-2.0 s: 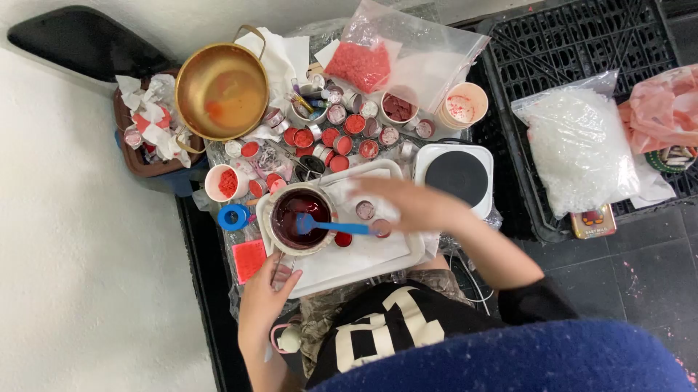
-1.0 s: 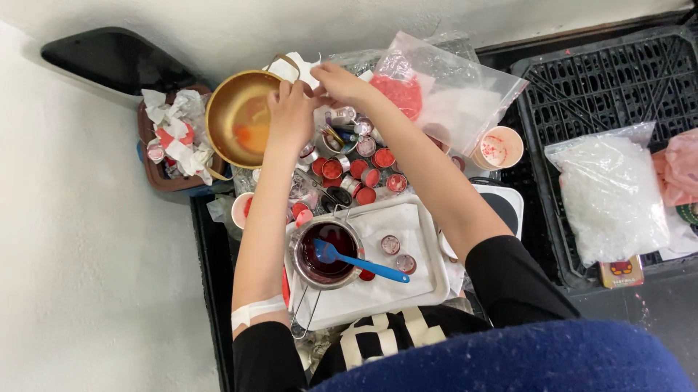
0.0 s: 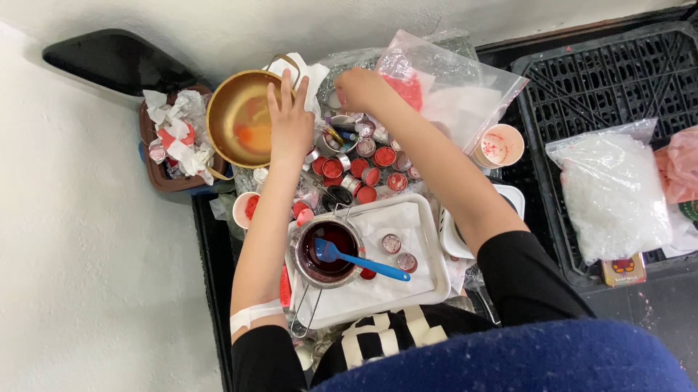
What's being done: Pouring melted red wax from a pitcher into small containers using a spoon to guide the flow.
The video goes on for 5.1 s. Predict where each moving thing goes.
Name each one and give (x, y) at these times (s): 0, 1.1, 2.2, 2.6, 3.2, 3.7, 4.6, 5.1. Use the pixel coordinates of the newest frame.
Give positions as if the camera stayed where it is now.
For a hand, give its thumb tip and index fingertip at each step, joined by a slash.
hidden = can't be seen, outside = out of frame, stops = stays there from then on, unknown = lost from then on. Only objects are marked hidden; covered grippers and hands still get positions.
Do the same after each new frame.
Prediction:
white paper tissue: (308, 78) (317, 96) (324, 84) (317, 65) (314, 72) (329, 110) stops
small aluminium tealight cup: hidden (367, 162) (385, 179) stops
small aluminium tealight cup: hidden hidden hidden hidden (370, 108) (383, 138) (389, 168) (389, 168)
left hand: (308, 120)/(304, 127) (368, 181)/(360, 151) (320, 121)/(322, 114) (324, 95)/(321, 96) (330, 99)/(333, 80) (327, 117)/(331, 105) (301, 282)/(291, 266) (322, 295)/(305, 280)
right hand: (348, 107)/(347, 100) (378, 164)/(376, 157) (368, 94)/(365, 86) (360, 116)/(346, 110) (370, 119)/(358, 112) (392, 145)/(382, 125) (400, 211)/(400, 194) (391, 282)/(384, 250)

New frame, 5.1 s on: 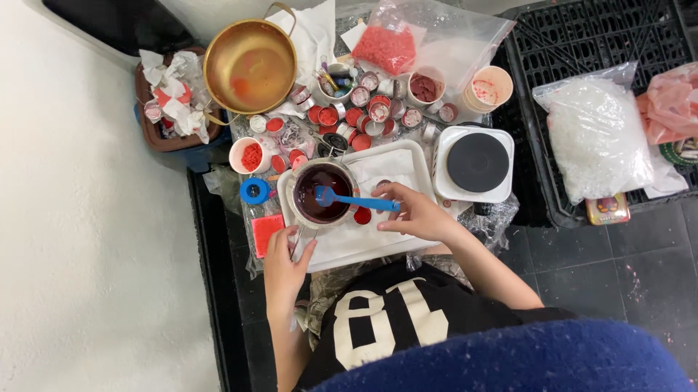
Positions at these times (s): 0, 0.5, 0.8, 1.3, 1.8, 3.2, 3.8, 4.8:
steel wax melting pitcher: (323, 193) (326, 192) (327, 188) (339, 178) (352, 168) (356, 158) stops
blue silicone spatula: (356, 200) (352, 200) (366, 187) (395, 173) (405, 187) (434, 174) (431, 173) (426, 174)
left hand: (314, 242)/(297, 228) (322, 242)/(307, 229) (330, 237)/(311, 231) (335, 228)/(319, 222) (341, 220)/(326, 212) (340, 208)/(327, 200) stops
right hand: (380, 226)/(374, 196) (359, 205)/(358, 204) (372, 196)/(370, 185) (408, 184)/(406, 180) (423, 183)/(415, 188) (471, 173)/(453, 176) (462, 176)/(448, 178) (455, 177)/(441, 180)

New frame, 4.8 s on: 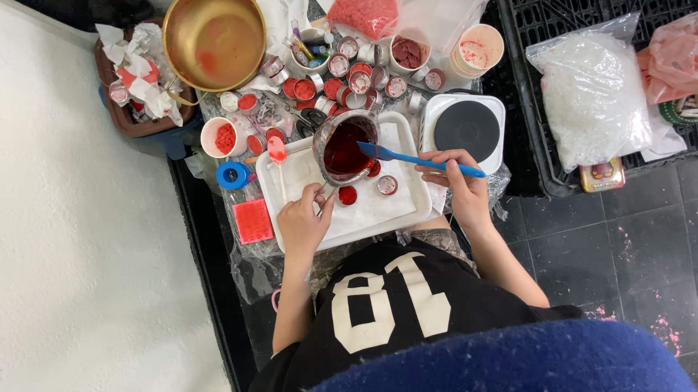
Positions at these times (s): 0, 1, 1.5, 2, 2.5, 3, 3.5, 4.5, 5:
steel wax melting pitcher: (347, 147) (333, 139) (336, 140) (353, 153) stops
left hand: (333, 196)/(321, 191) (322, 191)/(306, 184) (327, 192)/(310, 185) (337, 203)/(323, 196) stops

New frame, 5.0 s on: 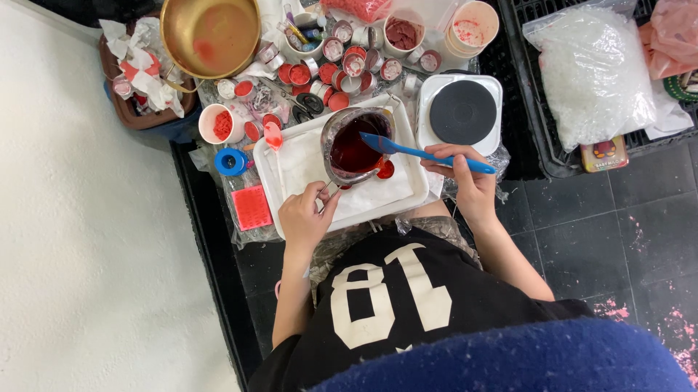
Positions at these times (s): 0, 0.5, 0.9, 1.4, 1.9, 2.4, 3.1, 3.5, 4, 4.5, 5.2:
steel wax melting pitcher: (357, 145) (349, 143) (344, 143) (346, 144) (347, 144) (347, 142) (279, 175) (294, 177) (293, 176) (274, 175) (276, 173)
blue silicone spatula: (426, 155) (430, 152) (416, 171) (446, 173) (454, 178) (438, 186) (440, 147) (357, 170) (340, 159) (320, 93) (230, 64)
left hand: (338, 193)/(324, 190) (336, 194)/(320, 189) (336, 196)/(320, 191) (337, 198)/(323, 191) (339, 196)/(324, 191) (339, 195)/(323, 190) (291, 225)/(280, 227) (302, 229)/(291, 228) (302, 227)/(290, 228) (289, 226)/(279, 228) (289, 224)/(278, 226)
right hand: (458, 154)/(438, 155) (470, 151)/(450, 151) (443, 185)/(427, 180) (492, 180)/(472, 173) (493, 183)/(475, 176) (463, 192)/(447, 186) (497, 138)/(475, 140) (390, 161)/(382, 163) (367, 150)/(365, 149) (362, 80)/(362, 83) (299, 81)/(292, 57)

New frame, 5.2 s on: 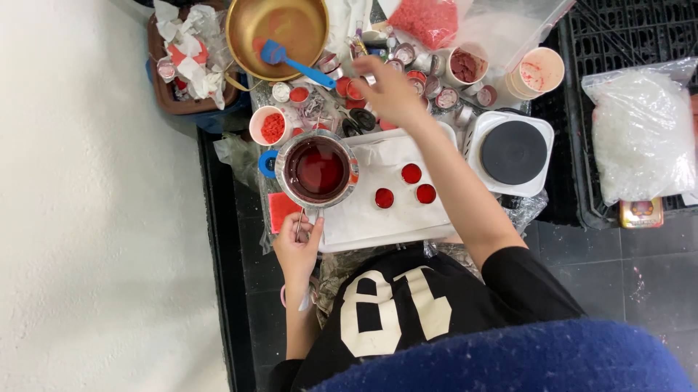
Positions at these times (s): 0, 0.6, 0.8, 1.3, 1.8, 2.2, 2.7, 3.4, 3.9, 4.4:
small aluminium tealight cup: (414, 83) (417, 82) (413, 76) (384, 156) (375, 165) (374, 167) (377, 160) stops
small aluminium tealight cup: hidden hidden hidden hidden hidden hidden hidden (405, 84) (396, 149) (393, 143)
right hand: (357, 85)/(355, 63) (421, 98)/(418, 73) (415, 92)/(418, 68) (388, 167)/(385, 144) (382, 171)/(372, 160) (383, 174)/(378, 174) (404, 92)/(402, 86) (411, 95)/(409, 89) (398, 159)/(397, 158) (387, 97)/(394, 94)

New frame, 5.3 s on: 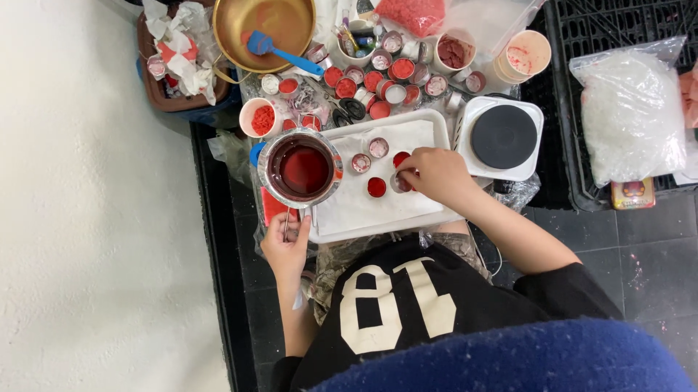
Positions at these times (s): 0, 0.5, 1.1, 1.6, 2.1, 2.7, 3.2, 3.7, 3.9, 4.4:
steel wax melting pitcher: (299, 168) (284, 170) (262, 172) (267, 168) (301, 157) (307, 165) (306, 167) (292, 167) (286, 167) (278, 167)
wax-stained white plastic spoon: hidden (314, 138) (320, 161) (369, 165) (377, 149) (358, 165) (361, 162) (371, 150) (375, 147) (388, 143)
small aluminium tealight cup: (401, 182) (342, 178) (340, 174) (337, 169) stops
left hand: (307, 218)/(296, 219) (298, 220)/(287, 222) (284, 223)/(274, 227) (289, 217)/(280, 218) (312, 213)/(296, 214) (315, 217)/(299, 216) (316, 221)/(301, 220) (309, 222)/(296, 220) (306, 221)/(293, 220) (299, 221)/(288, 220)
right hand: (405, 176)/(402, 174) (344, 170)/(346, 165) (329, 183)/(330, 183) (375, 173)/(369, 163) (396, 147)/(386, 143) (377, 159)/(373, 158) (389, 150)/(382, 152) (399, 137)/(391, 141) (404, 134)/(396, 139) (416, 133)/(408, 136)

